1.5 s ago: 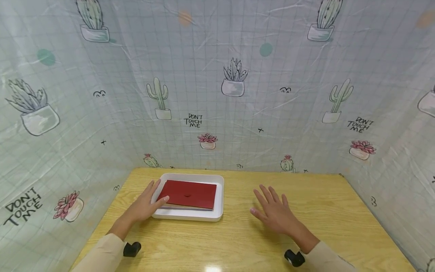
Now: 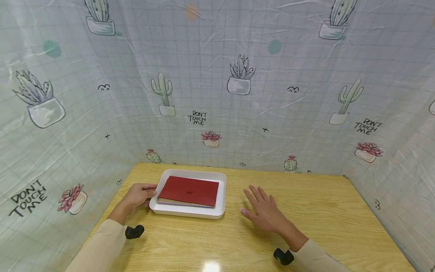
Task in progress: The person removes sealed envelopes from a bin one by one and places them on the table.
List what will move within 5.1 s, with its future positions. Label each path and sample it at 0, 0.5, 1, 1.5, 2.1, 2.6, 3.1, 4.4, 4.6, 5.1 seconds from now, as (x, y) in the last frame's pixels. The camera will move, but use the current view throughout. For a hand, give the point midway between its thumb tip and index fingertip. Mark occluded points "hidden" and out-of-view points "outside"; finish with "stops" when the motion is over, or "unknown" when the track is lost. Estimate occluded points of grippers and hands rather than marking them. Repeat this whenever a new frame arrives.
right hand: (242, 200) (238, 199) (233, 197) (226, 195) (218, 190) (214, 190) (213, 190) (212, 187) stops

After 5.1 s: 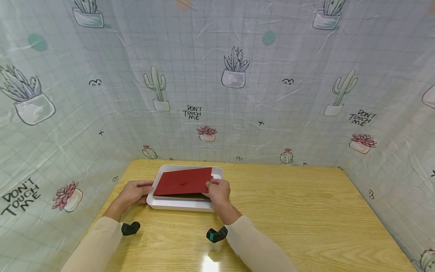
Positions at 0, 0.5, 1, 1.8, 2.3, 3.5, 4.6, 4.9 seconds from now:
red envelope: (183, 181) (183, 181) (185, 178) (194, 176) (197, 175) (206, 172) (216, 169) (221, 168)
right hand: (206, 182) (207, 180) (209, 178) (217, 176) (222, 176) (232, 173) (241, 170) (247, 170)

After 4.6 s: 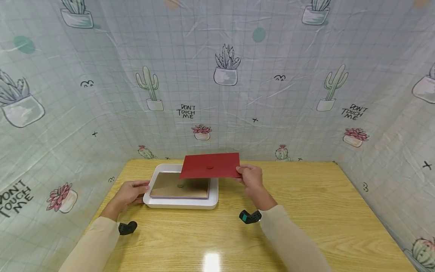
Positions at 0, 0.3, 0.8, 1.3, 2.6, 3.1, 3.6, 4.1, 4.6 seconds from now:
red envelope: (211, 166) (216, 165) (223, 164) (230, 163) (250, 164) (257, 164) (265, 164) (273, 165) (280, 165)
right hand: (236, 167) (241, 167) (249, 166) (255, 164) (277, 165) (285, 165) (292, 165) (298, 166) (306, 167)

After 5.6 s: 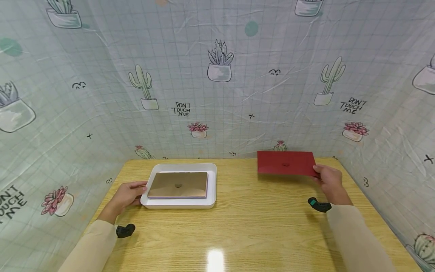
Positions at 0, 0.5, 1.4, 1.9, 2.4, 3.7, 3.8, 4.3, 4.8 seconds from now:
red envelope: (286, 163) (290, 164) (292, 166) (294, 166) (298, 166) (300, 169) stops
right hand: (313, 165) (315, 166) (319, 168) (320, 167) (324, 167) stops

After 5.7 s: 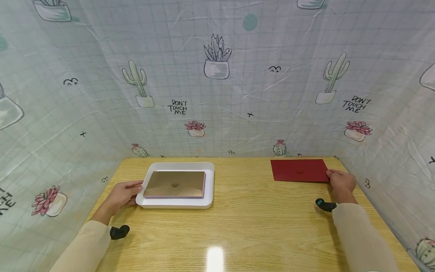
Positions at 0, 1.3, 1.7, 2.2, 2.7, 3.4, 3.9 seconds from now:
right hand: (328, 171) (320, 168) (320, 167) (311, 164) (305, 163) (302, 162) (299, 161)

